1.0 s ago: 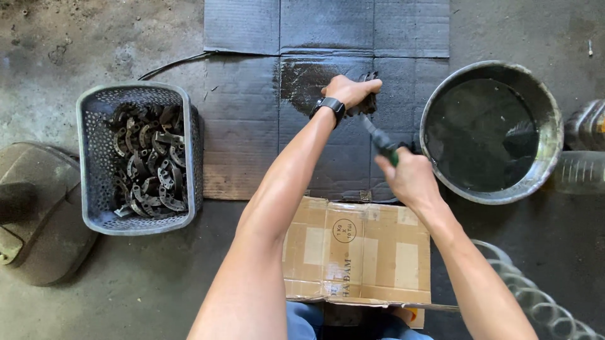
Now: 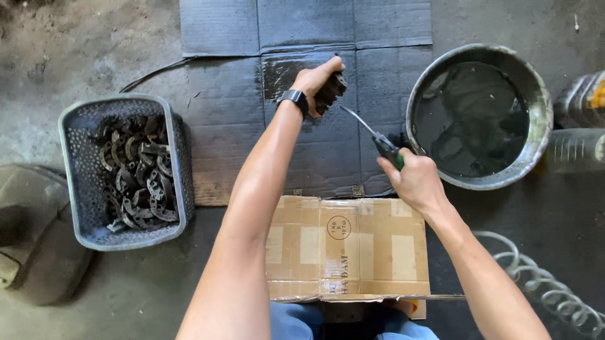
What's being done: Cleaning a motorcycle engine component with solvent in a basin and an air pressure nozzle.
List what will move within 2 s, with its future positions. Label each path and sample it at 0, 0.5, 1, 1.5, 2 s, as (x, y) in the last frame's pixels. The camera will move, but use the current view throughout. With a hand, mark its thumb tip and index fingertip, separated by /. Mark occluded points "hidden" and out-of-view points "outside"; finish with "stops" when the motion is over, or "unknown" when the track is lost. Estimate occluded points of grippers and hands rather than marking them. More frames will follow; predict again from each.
bunch of dark metal clutch shoes: (330, 92) (328, 90) (320, 95) (319, 102) (319, 95)
green-handled air blow gun: (387, 149) (389, 141) (396, 139) (379, 140) (378, 136)
left hand: (342, 66)/(336, 84) (339, 59)/(338, 77) (330, 92)/(309, 79) (327, 100)/(324, 90) (327, 91)/(326, 89)
right hand: (384, 157)/(397, 156) (379, 156)/(393, 160) (388, 153)/(400, 154) (375, 151)/(391, 155) (371, 148)/(388, 153)

